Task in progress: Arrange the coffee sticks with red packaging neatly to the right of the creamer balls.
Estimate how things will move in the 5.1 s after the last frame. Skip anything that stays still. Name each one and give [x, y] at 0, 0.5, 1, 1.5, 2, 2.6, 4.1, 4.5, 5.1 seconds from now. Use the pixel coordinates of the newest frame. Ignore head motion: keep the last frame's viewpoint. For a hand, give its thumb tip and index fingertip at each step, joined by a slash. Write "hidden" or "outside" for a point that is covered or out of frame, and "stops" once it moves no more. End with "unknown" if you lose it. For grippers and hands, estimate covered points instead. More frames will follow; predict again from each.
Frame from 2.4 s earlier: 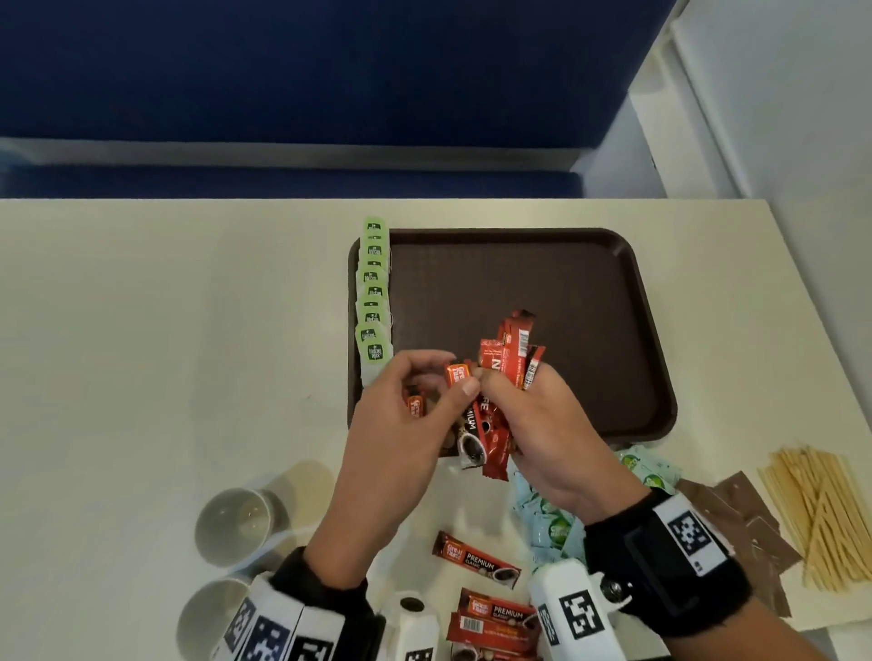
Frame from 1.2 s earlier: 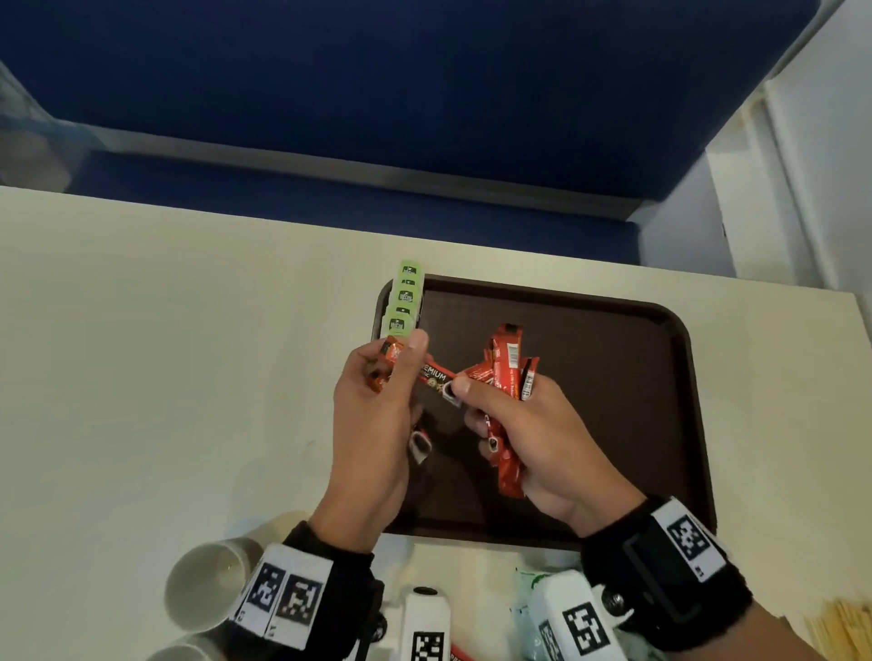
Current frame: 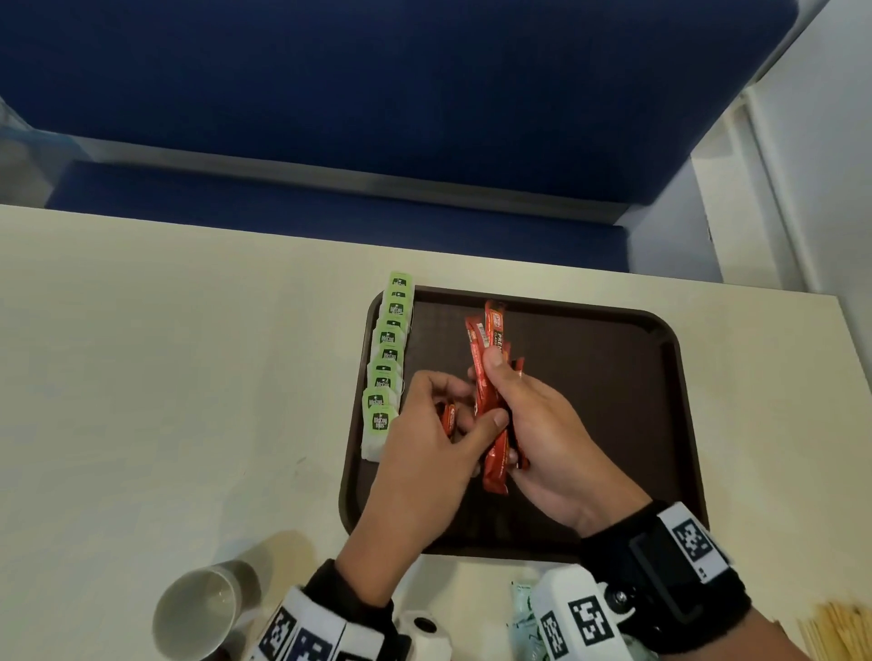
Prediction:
bunch of red coffee sticks: [490, 398] [463, 411] [438, 398] [432, 412] [432, 414] [438, 437] [404, 403] [395, 402] [391, 398]
red Nescafe Classic stick: hidden hidden hidden hidden hidden hidden [485, 391] [484, 363] [473, 366]
left hand: [502, 408]/[472, 393] [439, 338]/[459, 348] [430, 342]/[437, 336] [412, 348]/[435, 355] [413, 347]/[442, 364] [479, 388]/[486, 417] [440, 352]/[446, 355] [429, 355]/[433, 385] [417, 347]/[422, 376]
right hand: [496, 348]/[462, 370] [453, 370]/[431, 362] [423, 397]/[438, 351] [415, 405]/[433, 376] [435, 428]/[435, 380] [477, 371]/[485, 376] [452, 398]/[445, 391] [486, 382]/[463, 357] [493, 386]/[494, 357]

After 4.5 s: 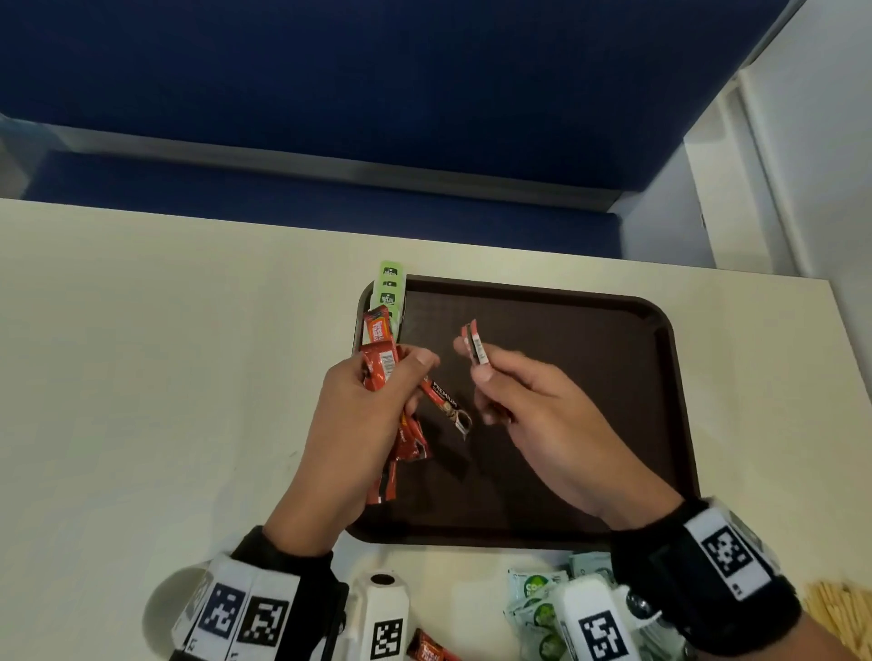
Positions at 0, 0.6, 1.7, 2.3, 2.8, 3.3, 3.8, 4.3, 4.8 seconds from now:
bunch of red coffee sticks: [387, 393] [383, 389] [406, 389] [363, 389] [331, 379] [329, 378] [338, 364] [349, 358] [345, 361]
red Nescafe Classic stick: [477, 352] [466, 355] [460, 328] [466, 306] [441, 301] stops
red Premium coffee stick: [443, 401] [438, 393] [460, 409] [416, 405] [389, 389] [387, 388] [398, 370] [425, 356] [442, 321]
left hand: [421, 344]/[425, 375] [409, 337]/[414, 366] [440, 337]/[449, 364] [399, 346]/[406, 364] [363, 336]/[371, 346] [359, 336]/[365, 346] [369, 319]/[377, 329] [385, 325]/[383, 334] [379, 329]/[380, 342]
right hand: [480, 371]/[456, 346] [486, 374]/[487, 345] [472, 395]/[471, 383] [477, 315]/[466, 300] [452, 303]/[449, 291] [442, 307]/[442, 299] [461, 316]/[452, 317] [450, 352]/[443, 343] [458, 322]/[460, 313]

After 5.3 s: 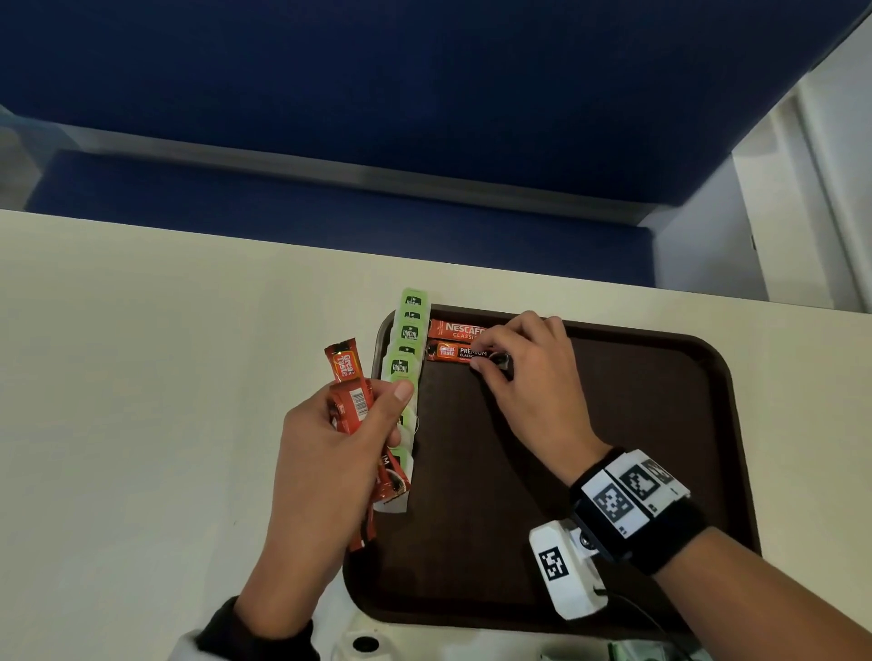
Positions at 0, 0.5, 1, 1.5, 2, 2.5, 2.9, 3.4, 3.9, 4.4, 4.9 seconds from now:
bunch of red coffee sticks: [356, 416] [358, 411] [382, 410] [359, 408] [350, 414] [344, 415] [344, 415] [387, 413] [346, 401] [419, 424] [381, 420]
red Premium coffee stick: hidden hidden [440, 426] [480, 390] [462, 379] [461, 373] [462, 371] [469, 384] stops
red Nescafe Classic stick: hidden hidden hidden hidden hidden hidden hidden [419, 522] [459, 457] [501, 427] [464, 416]
left hand: [395, 377]/[395, 386] [395, 366]/[398, 376] [420, 363]/[427, 365] [398, 372]/[402, 377] [390, 377]/[395, 382] [381, 379]/[384, 381] [381, 376]/[384, 381] [431, 368]/[438, 393] [368, 357]/[389, 373] [466, 392]/[461, 427] [424, 388]/[428, 421]
right hand: [474, 359]/[474, 345] [498, 347]/[493, 337] [448, 456]/[444, 432] [498, 398]/[493, 381] [476, 392]/[477, 373] [475, 384]/[477, 365] [475, 379]/[477, 357] [413, 511]/[436, 462] [470, 485]/[464, 459] [504, 441]/[513, 436] [522, 418]/[515, 399]

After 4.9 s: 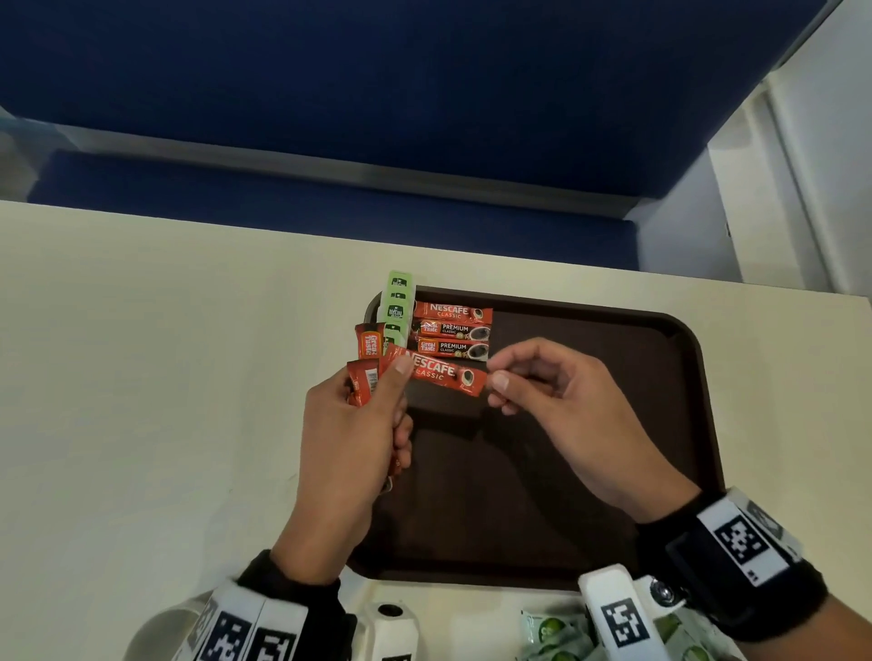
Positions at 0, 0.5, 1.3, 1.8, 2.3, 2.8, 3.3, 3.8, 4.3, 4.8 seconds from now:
bunch of red coffee sticks: [365, 383] [342, 386] [331, 373] [357, 380] [378, 380] [393, 383] [393, 373] [362, 384] [343, 380] [349, 380]
red Nescafe Classic stick: [439, 371] [460, 381] [446, 369] stops
red Premium coffee stick: hidden hidden hidden hidden [447, 346] [468, 344] [460, 405] [469, 384] [439, 385] [440, 387]
left hand: [405, 352]/[410, 385] [379, 355]/[386, 373] [365, 338]/[376, 360] [394, 351]/[401, 372] [421, 352]/[424, 365] [433, 358]/[431, 366] [432, 351]/[434, 356] [397, 357]/[399, 361] [378, 355]/[381, 358] [385, 356]/[387, 360]
right hand: [497, 381]/[491, 364] [485, 388]/[493, 372] [461, 377]/[461, 360] [451, 363]/[452, 348] [476, 342]/[466, 331] [504, 335]/[493, 318] [447, 401]/[449, 364] [461, 400]/[463, 377] [445, 402]/[443, 379] [507, 380]/[504, 352]

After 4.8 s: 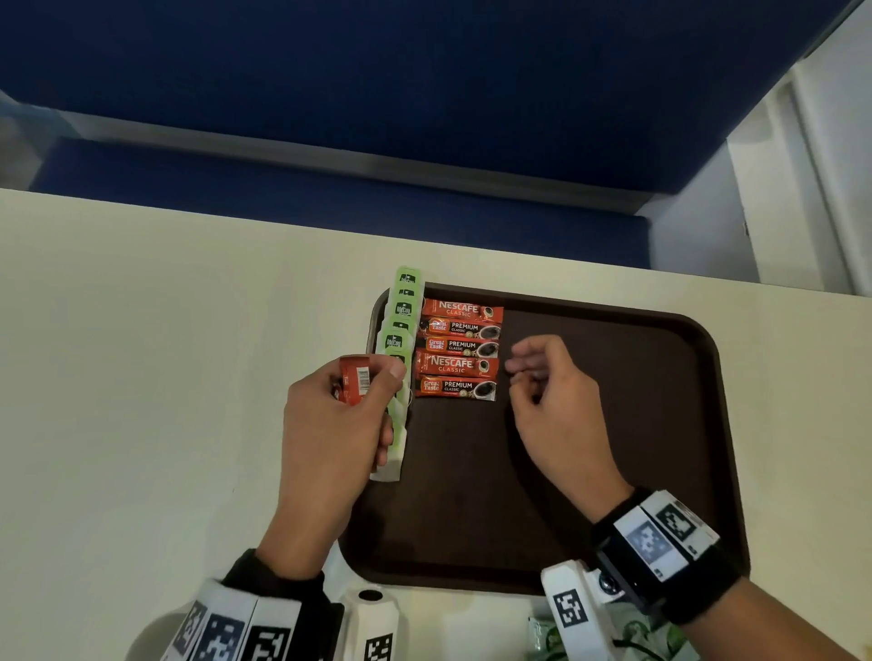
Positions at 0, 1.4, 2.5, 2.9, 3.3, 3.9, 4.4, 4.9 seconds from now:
bunch of red coffee sticks: [356, 382] [376, 373] [395, 413] [383, 415] [342, 400] [334, 395] [399, 431] [399, 407]
red Premium coffee stick: hidden [449, 374] [479, 388] [467, 416] [452, 416] [448, 408] hidden hidden
left hand: [393, 357]/[395, 360] [428, 326]/[441, 337] [451, 393]/[446, 394] [437, 391]/[435, 403] [390, 369]/[393, 370] [384, 363]/[388, 367] [387, 319]/[435, 342] [366, 307]/[416, 317]
right hand: [517, 381]/[515, 353] [478, 390]/[470, 382] [476, 399]/[472, 370] [475, 432]/[474, 403] [467, 432]/[463, 403] [462, 424]/[459, 396] [416, 417]/[426, 414] [415, 439]/[432, 410]

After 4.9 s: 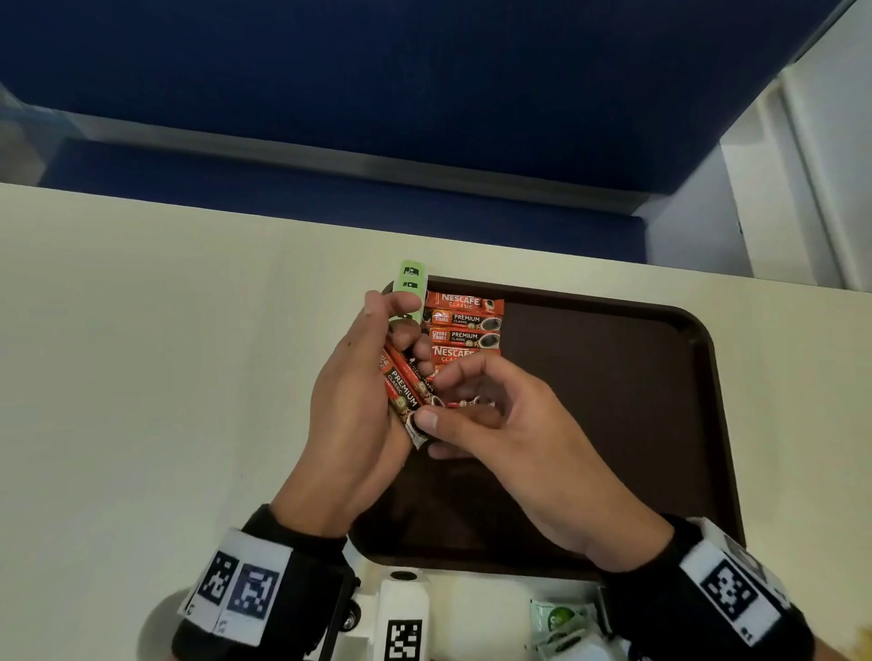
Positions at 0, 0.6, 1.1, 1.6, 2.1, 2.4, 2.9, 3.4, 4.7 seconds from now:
red Premium coffee stick: [401, 399] [460, 402] [472, 418] [460, 429] [460, 424] [459, 421] stops
red Premium coffee stick: [413, 377] [487, 371] [504, 392] [536, 384] [531, 389] [527, 388] [490, 425] [457, 448] [457, 466]
left hand: [375, 292]/[422, 302] [433, 386]/[427, 367] [466, 426]/[469, 392] [447, 448]/[448, 420] [451, 444]/[450, 420] [451, 436]/[446, 410] [449, 401]/[440, 385] [379, 390]/[382, 387] [504, 593]/[519, 588]
right hand: [422, 418]/[438, 392] [500, 400]/[510, 375] [511, 415]/[518, 392] [541, 405]/[551, 387] [539, 409]/[547, 385] [538, 407]/[543, 384] [490, 447]/[492, 404] [464, 468]/[470, 434] [566, 556]/[560, 538]

